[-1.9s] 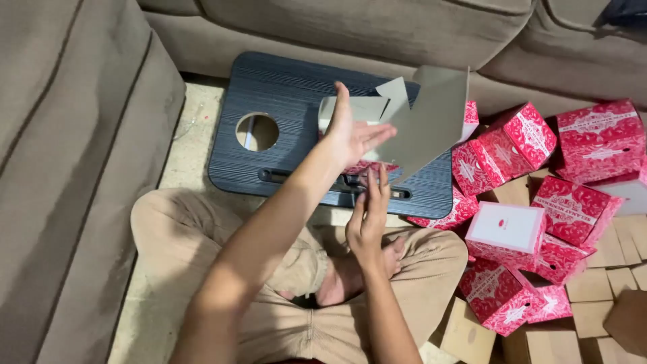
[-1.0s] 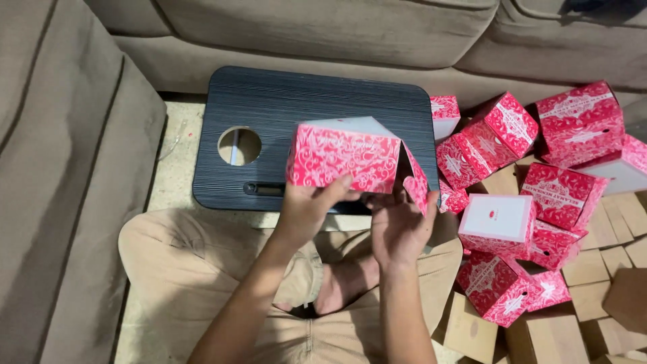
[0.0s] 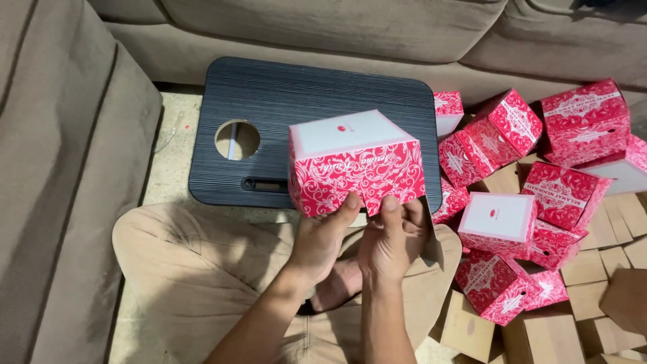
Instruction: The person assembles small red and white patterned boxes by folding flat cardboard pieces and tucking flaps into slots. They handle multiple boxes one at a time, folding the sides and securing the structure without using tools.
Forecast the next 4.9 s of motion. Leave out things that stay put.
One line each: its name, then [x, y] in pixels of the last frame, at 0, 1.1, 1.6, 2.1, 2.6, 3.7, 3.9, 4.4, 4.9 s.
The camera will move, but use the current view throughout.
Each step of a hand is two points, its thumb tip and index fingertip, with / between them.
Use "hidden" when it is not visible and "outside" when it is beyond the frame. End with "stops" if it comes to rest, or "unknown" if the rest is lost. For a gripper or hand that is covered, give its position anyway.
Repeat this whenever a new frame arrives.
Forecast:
red and white patterned box: [356, 165] [353, 151] [332, 127] [335, 124] [335, 124] [344, 126] [342, 127] stops
left hand: [373, 192]/[352, 159] [350, 237]/[332, 152] [332, 180]/[317, 158] [330, 184]/[312, 123] [334, 176]/[307, 118] [309, 116]/[310, 96] stops
right hand: [395, 200]/[405, 199] [326, 138]/[332, 148] [351, 178]/[361, 142] [384, 158]/[382, 107] [369, 153]/[365, 126] [386, 121]/[385, 93] [387, 121]/[388, 93] [383, 122]/[383, 96] [385, 125]/[384, 104]

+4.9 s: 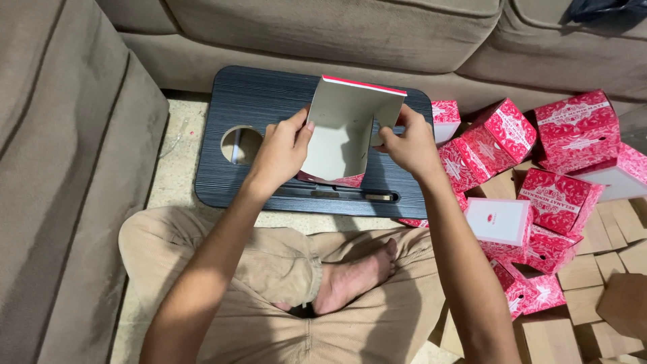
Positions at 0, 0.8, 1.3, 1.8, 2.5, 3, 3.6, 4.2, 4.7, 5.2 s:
left hand: [314, 125]/[312, 108] [371, 164]/[364, 161] [370, 166]/[362, 160] [369, 163]/[364, 163] [295, 122]/[291, 98] [301, 113]/[308, 92] [295, 112]/[303, 91] [299, 125]/[304, 101] [298, 154]/[312, 113] [314, 166]/[312, 124]
right hand: [383, 132]/[382, 111] [387, 130]/[382, 120] [388, 134]/[385, 130] [387, 135]/[386, 134] [382, 143]/[382, 152] [378, 141]/[379, 151] [376, 141]/[375, 151] [373, 142]/[374, 152] [369, 147]/[379, 101] [364, 173]/[365, 131]

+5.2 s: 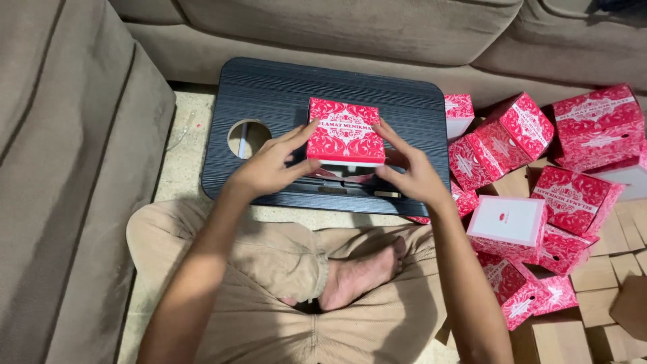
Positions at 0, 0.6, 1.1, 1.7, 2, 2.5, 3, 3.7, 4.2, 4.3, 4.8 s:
left hand: [323, 164]/[321, 119] [314, 164]/[326, 135] [315, 166]/[317, 130] [311, 167]/[321, 142] [321, 170]/[326, 145] [318, 160]/[312, 127] [331, 165]/[320, 134] [333, 159]/[340, 145] [354, 172]/[345, 145] [354, 171]/[345, 145] [361, 171]/[366, 155]
right hand: [374, 171]/[376, 127] [362, 169]/[357, 152] [365, 165]/[363, 148] [365, 164]/[364, 148] [373, 158]/[388, 131] [364, 158]/[377, 129] [366, 172]/[372, 158] [358, 179]/[359, 167] [364, 172]/[362, 173] stops

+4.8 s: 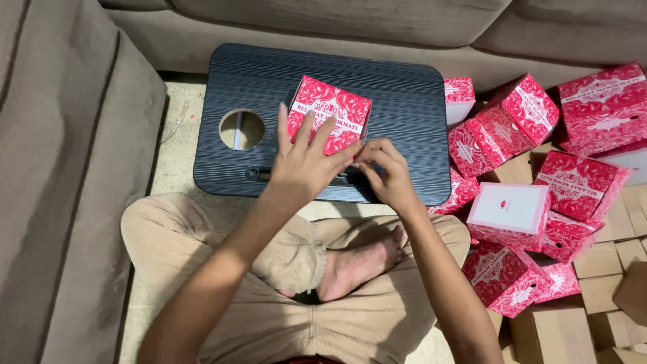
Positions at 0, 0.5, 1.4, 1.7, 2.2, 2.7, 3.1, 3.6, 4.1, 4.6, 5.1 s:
red and white patterned box: [328, 118] [327, 118] [331, 127] [330, 128] [328, 129] [333, 122] [338, 121] [361, 122] [589, 162] stops
left hand: [353, 159]/[358, 143] [344, 165]/[357, 147] [303, 118]/[298, 96] [307, 121]/[300, 99] [302, 105]/[300, 82] [338, 133]/[308, 80] [337, 189]/[330, 115] [317, 190]/[302, 117] [311, 159]/[300, 125] [308, 154]/[298, 126] [306, 153]/[295, 124]
right hand: [355, 161]/[355, 160] [356, 156]/[376, 133] [361, 128]/[367, 109] [365, 110]/[368, 102] [363, 108]/[363, 95] [335, 135]/[350, 103] [338, 183]/[347, 116] [367, 173]/[373, 132] [536, 174]/[541, 167] outside outside

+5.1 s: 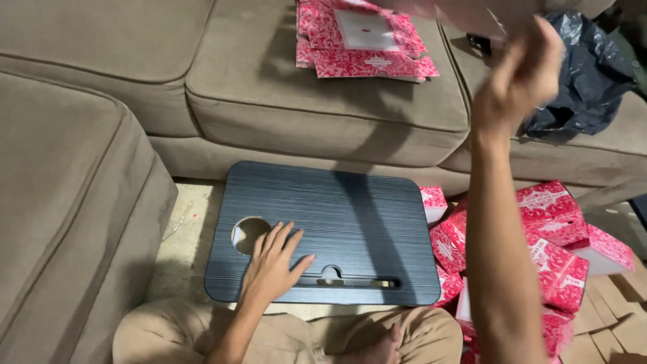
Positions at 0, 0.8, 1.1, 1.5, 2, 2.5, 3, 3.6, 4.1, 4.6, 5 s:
flat cardboard box blank: [475, 12] [302, 260] [303, 228] [306, 222] [306, 222] [306, 221] [302, 222] [301, 223] [309, 225] [299, 223] [298, 224]
left hand: [312, 258]/[301, 231] [338, 275]/[335, 239] [331, 249]/[331, 222] [355, 268]/[362, 244] [363, 257]/[361, 240] [361, 259]/[364, 243] [357, 249]/[356, 235] [373, 245]/[368, 216] [359, 203]/[377, 228] [379, 267]/[371, 242] [360, 230]/[354, 193]
right hand: [530, 37]/[533, 20] [387, 275]/[385, 266] [389, 274]/[381, 262] [378, 266]/[368, 248] [380, 266]/[370, 247] [385, 264]/[378, 240] [372, 244]/[382, 233] [373, 248]/[380, 218] [413, 223]/[382, 230] [369, 204]/[379, 194] [367, 207]/[369, 196]

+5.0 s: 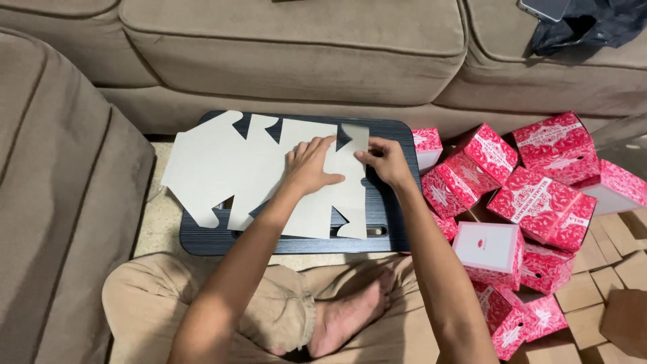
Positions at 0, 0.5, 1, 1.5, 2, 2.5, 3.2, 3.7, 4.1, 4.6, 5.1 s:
flat cardboard box blank: [268, 175] [269, 174] [284, 179] [287, 181] [288, 182] [288, 183] [291, 177] [302, 172] [295, 169] [297, 186] [295, 188]
left hand: [341, 179]/[334, 139] [342, 174]/[345, 154] [313, 161]/[320, 136] [308, 160]/[304, 141] [303, 140]/[304, 147] [308, 120]/[296, 131] [311, 142]/[307, 130] [318, 127]/[322, 120] [310, 130]/[314, 119] [305, 157]/[310, 135] [316, 168]/[315, 167]
right hand: [351, 154]/[353, 142] [369, 176]/[349, 158] [383, 187]/[376, 150] [362, 160]/[362, 145] [345, 153]/[356, 144] [353, 147]/[352, 141] [350, 146]/[370, 131] [358, 143]/[363, 137] [351, 156]/[358, 132] [350, 159]/[354, 149] [355, 179]/[345, 175]

